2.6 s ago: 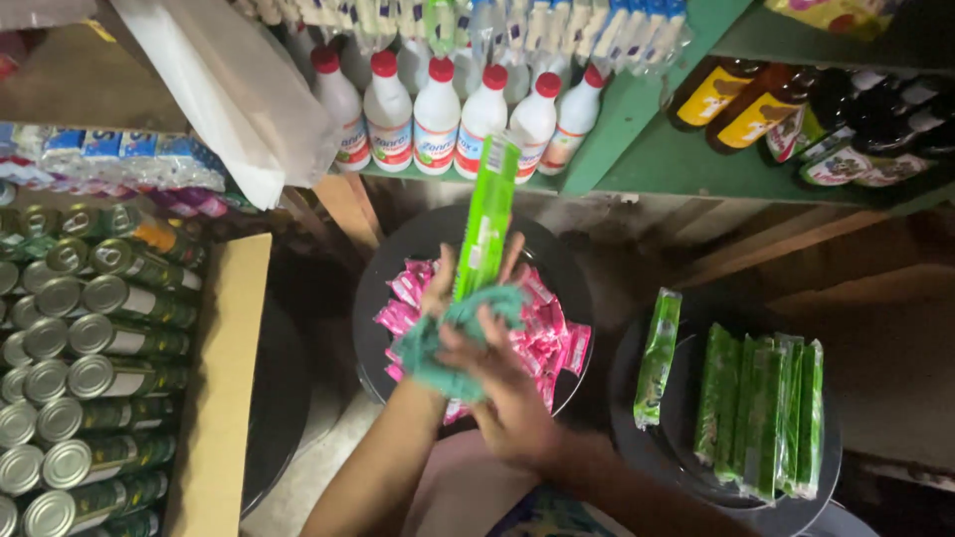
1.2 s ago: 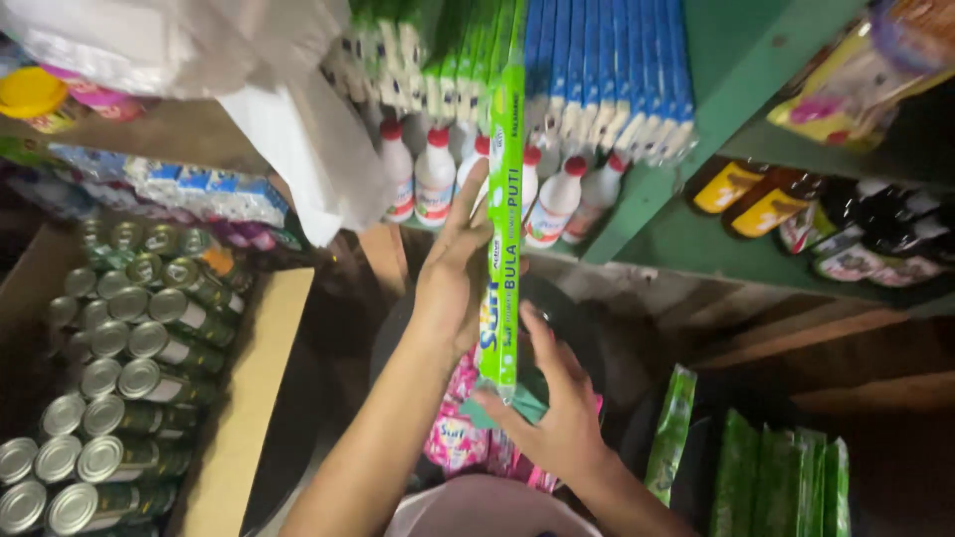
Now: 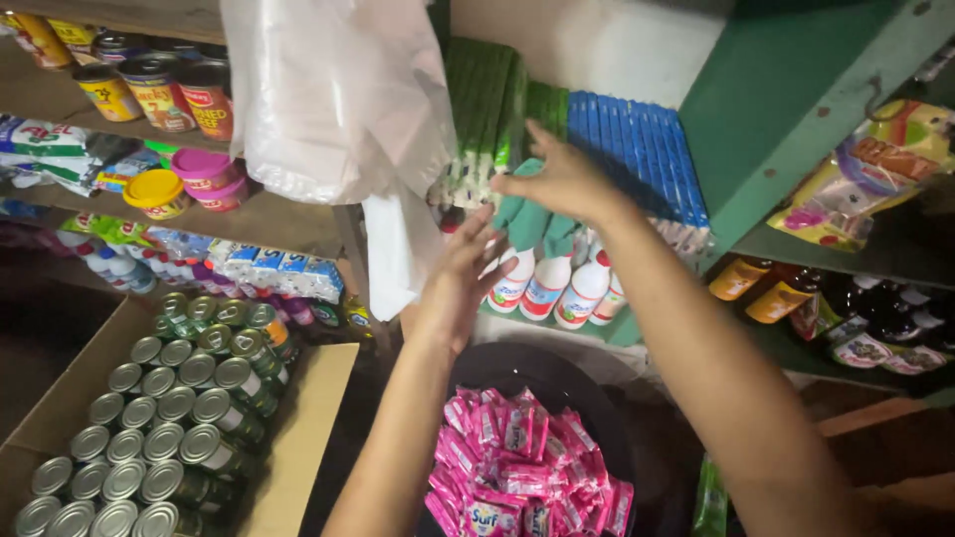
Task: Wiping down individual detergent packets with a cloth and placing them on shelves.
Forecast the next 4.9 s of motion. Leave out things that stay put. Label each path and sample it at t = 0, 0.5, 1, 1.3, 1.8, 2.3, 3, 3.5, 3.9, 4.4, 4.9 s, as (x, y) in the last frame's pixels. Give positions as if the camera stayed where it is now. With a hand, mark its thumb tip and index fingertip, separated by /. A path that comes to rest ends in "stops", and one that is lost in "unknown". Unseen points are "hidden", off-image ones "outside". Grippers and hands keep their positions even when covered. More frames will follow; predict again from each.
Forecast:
teal cloth: (531, 221) (519, 214) (512, 226) (592, 380) outside outside (813, 448) (673, 363) (525, 456) (512, 375) (511, 417)
green Surf detergent packet: outside outside outside outside outside outside (752, 528) (630, 488) (525, 370) (519, 391) (525, 410)
left hand: (485, 235)/(488, 207) (489, 233)/(498, 220) (505, 281)/(515, 271) (511, 356)/(517, 347) outside outside (772, 492)/(739, 511) (605, 446)/(635, 466) (508, 356)/(524, 361) (508, 377)/(513, 361) (498, 363)/(530, 369)
right hand: (497, 187)/(531, 128) (483, 186)/(516, 135) (485, 185)/(526, 125) (605, 343)/(594, 324) outside outside (798, 486)/(820, 449) (648, 391)/(671, 361) (538, 495)/(530, 453) (506, 415)/(517, 369) (516, 457)/(523, 402)

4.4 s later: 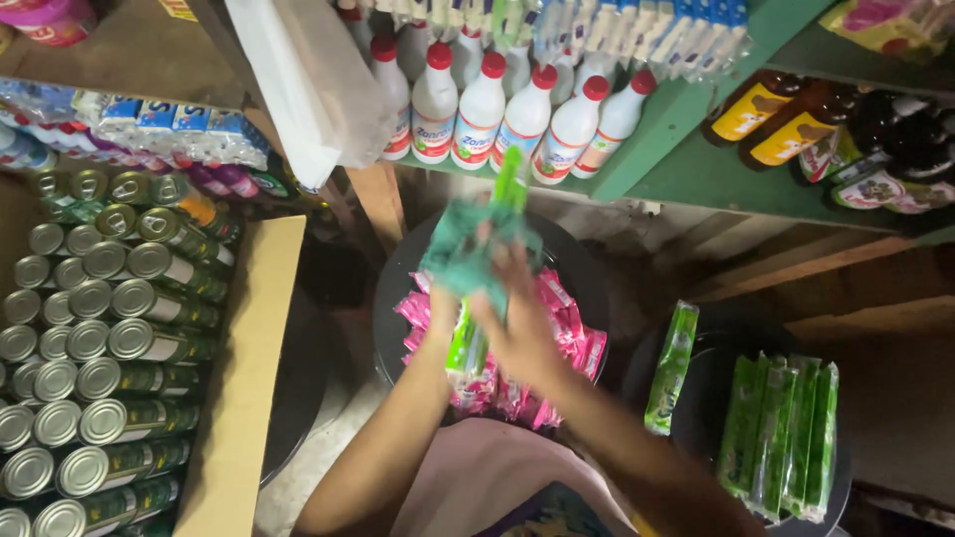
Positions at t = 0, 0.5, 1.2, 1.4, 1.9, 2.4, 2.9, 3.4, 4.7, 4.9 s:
teal cloth: (475, 251) (476, 297) (561, 353) (558, 388) (591, 389) (527, 176) outside outside (704, 528) outside
green Surf detergent packet: (486, 265) (495, 286) (494, 305) (496, 287) (552, 222) outside outside outside hidden hidden
green Surf detergent packet: (739, 422) (739, 422) (739, 422) (739, 422) (739, 422) hidden hidden hidden (718, 410) (705, 409)
left hand: (474, 250)/(480, 231) (462, 235)/(501, 239) (485, 267)/(470, 256) (467, 261)/(448, 241) (528, 213)/(519, 148) (476, 31)/outside (456, 44)/outside (475, 30)/outside (695, 423)/(684, 419) (690, 430)/(675, 412)
right hand: (469, 297)/(480, 243) (483, 338)/(490, 279) (562, 310)/(557, 319) (549, 339)/(539, 332) (573, 398)/(574, 320) (502, 86)/(514, 36) outside outside (732, 528)/(707, 519) outside

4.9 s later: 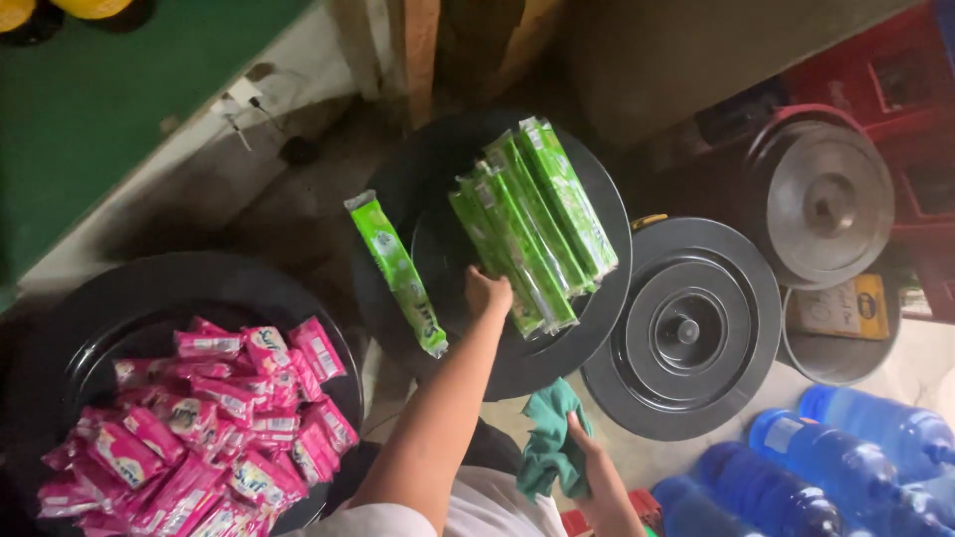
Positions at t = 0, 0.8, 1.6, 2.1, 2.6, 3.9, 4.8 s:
teal cloth: (552, 440) (261, 322) outside outside outside outside hidden
green Surf detergent packet: (491, 257) (332, 430) outside outside outside outside hidden
left hand: (499, 278)/(480, 271) (295, 384)/(351, 363) outside outside outside outside unknown
right hand: (572, 418)/(551, 420) (294, 363)/(273, 313) outside outside outside outside unknown

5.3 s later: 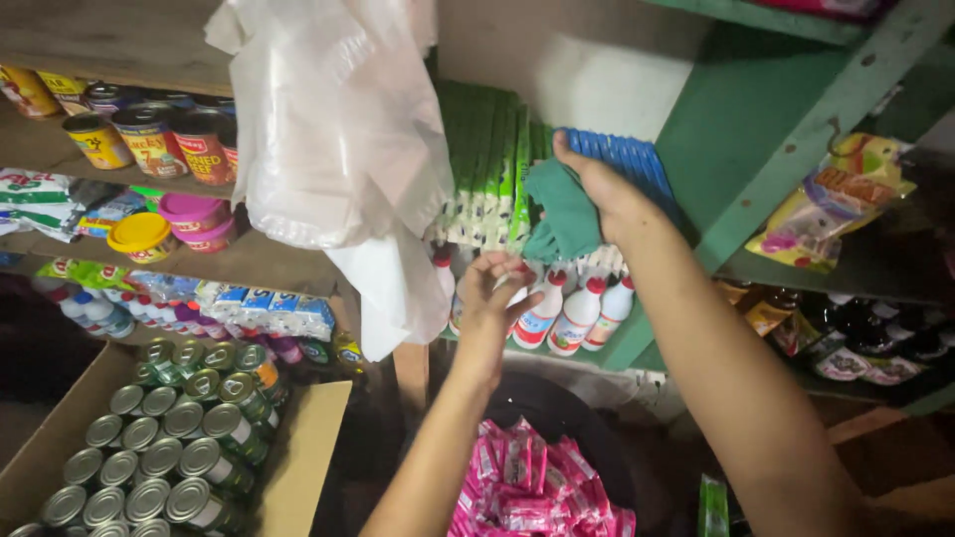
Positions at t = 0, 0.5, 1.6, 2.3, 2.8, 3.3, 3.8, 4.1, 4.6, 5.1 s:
teal cloth: (560, 212) (585, 188) outside outside (732, 445) (628, 432) (642, 477) (558, 483) (544, 485) (624, 421)
green Surf detergent packet: hidden hidden outside outside (712, 511) (628, 415) (577, 415) (572, 415) (560, 421) (544, 466)
left hand: (521, 278)/(508, 251) (543, 268)/(534, 226) outside outside (711, 494)/(707, 500) (570, 415)/(605, 429) (557, 410)/(546, 379) (528, 402)/(566, 393) (540, 446)/(550, 423) (528, 449)/(541, 412)
right hand: (556, 134)/(536, 167) (613, 116)/(575, 142) outside outside (725, 480)/(739, 435) (622, 467)/(619, 436) (665, 492)/(648, 494) outside/(543, 496) outside/(531, 488) (660, 398)/(638, 402)

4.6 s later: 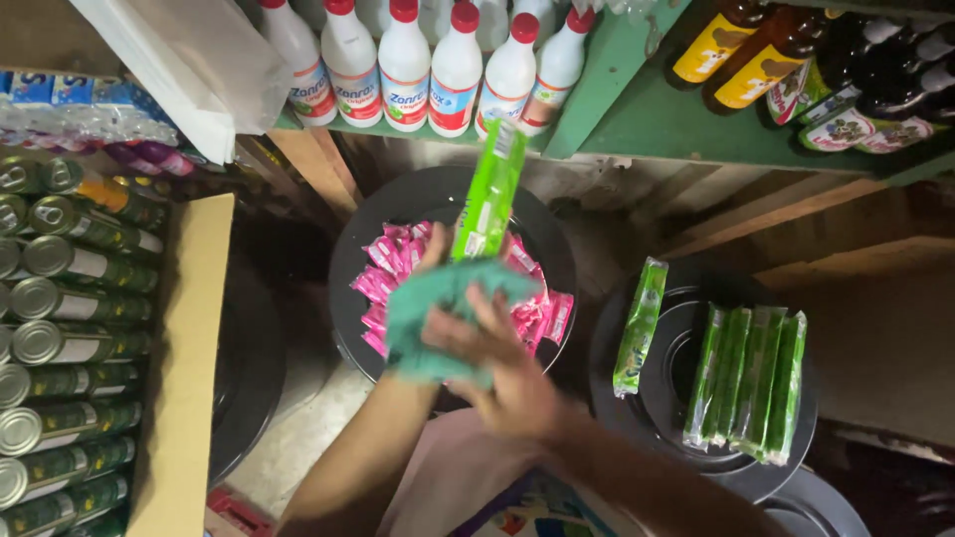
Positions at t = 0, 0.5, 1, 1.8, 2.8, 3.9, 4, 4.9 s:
teal cloth: (448, 316) (560, 232) (504, 392) (447, 199) outside (649, 448) (664, 468) (693, 485)
green Surf detergent packet: (480, 239) (452, 297) (416, 260) outside outside hidden hidden hidden
green Surf detergent packet: (704, 377) (704, 377) (704, 377) (704, 377) (704, 377) (704, 377) (704, 377) (679, 366)
left hand: (465, 263)/(482, 235) (435, 275)/(458, 229) (411, 260)/(355, 208) outside outside (637, 366)/(651, 363) (652, 379)/(662, 372) (677, 370)/(669, 356)
right hand: (449, 376)/(433, 320) (604, 204)/(580, 208) (487, 395)/(475, 332) (390, 106)/outside outside (669, 452)/(654, 439) (680, 476)/(666, 464) (714, 484)/(692, 471)

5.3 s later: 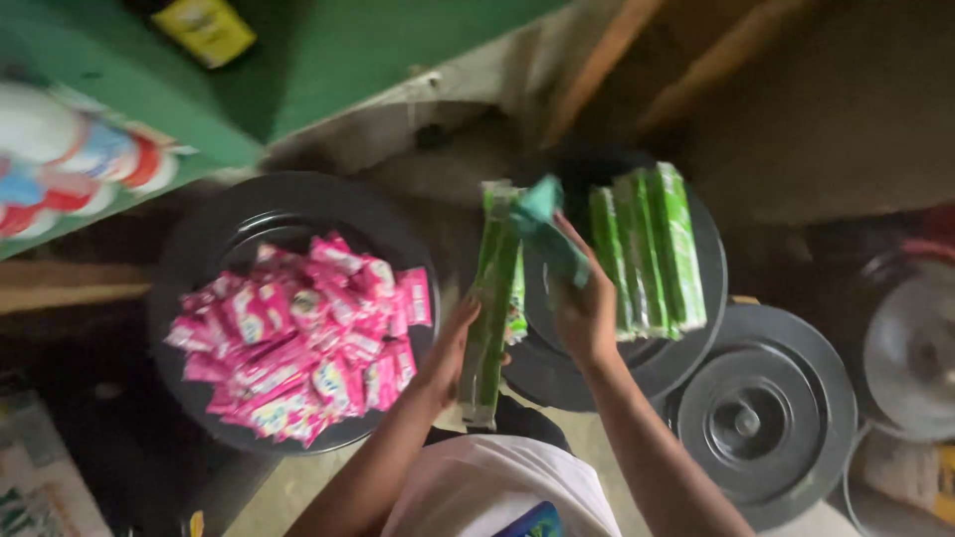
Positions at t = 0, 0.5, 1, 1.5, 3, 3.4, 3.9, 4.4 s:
teal cloth: (546, 227) (325, 203) (131, 435) (107, 476) (271, 266) (271, 477) outside outside
green Surf detergent packet: (489, 306) (376, 343) (137, 346) (117, 352) (61, 493) outside outside outside
left hand: (481, 293)/(490, 292) (353, 317)/(402, 316) (150, 333)/(185, 324) (145, 328)/(184, 305) (163, 452)/(120, 374) (58, 436)/outside outside outside
right hand: (556, 283)/(557, 231) (305, 258)/(316, 192) (148, 499)/(110, 452) (175, 532)/(107, 515) (224, 233)/(289, 215) (233, 496)/(233, 431) outside/(69, 509) outside/(16, 479)

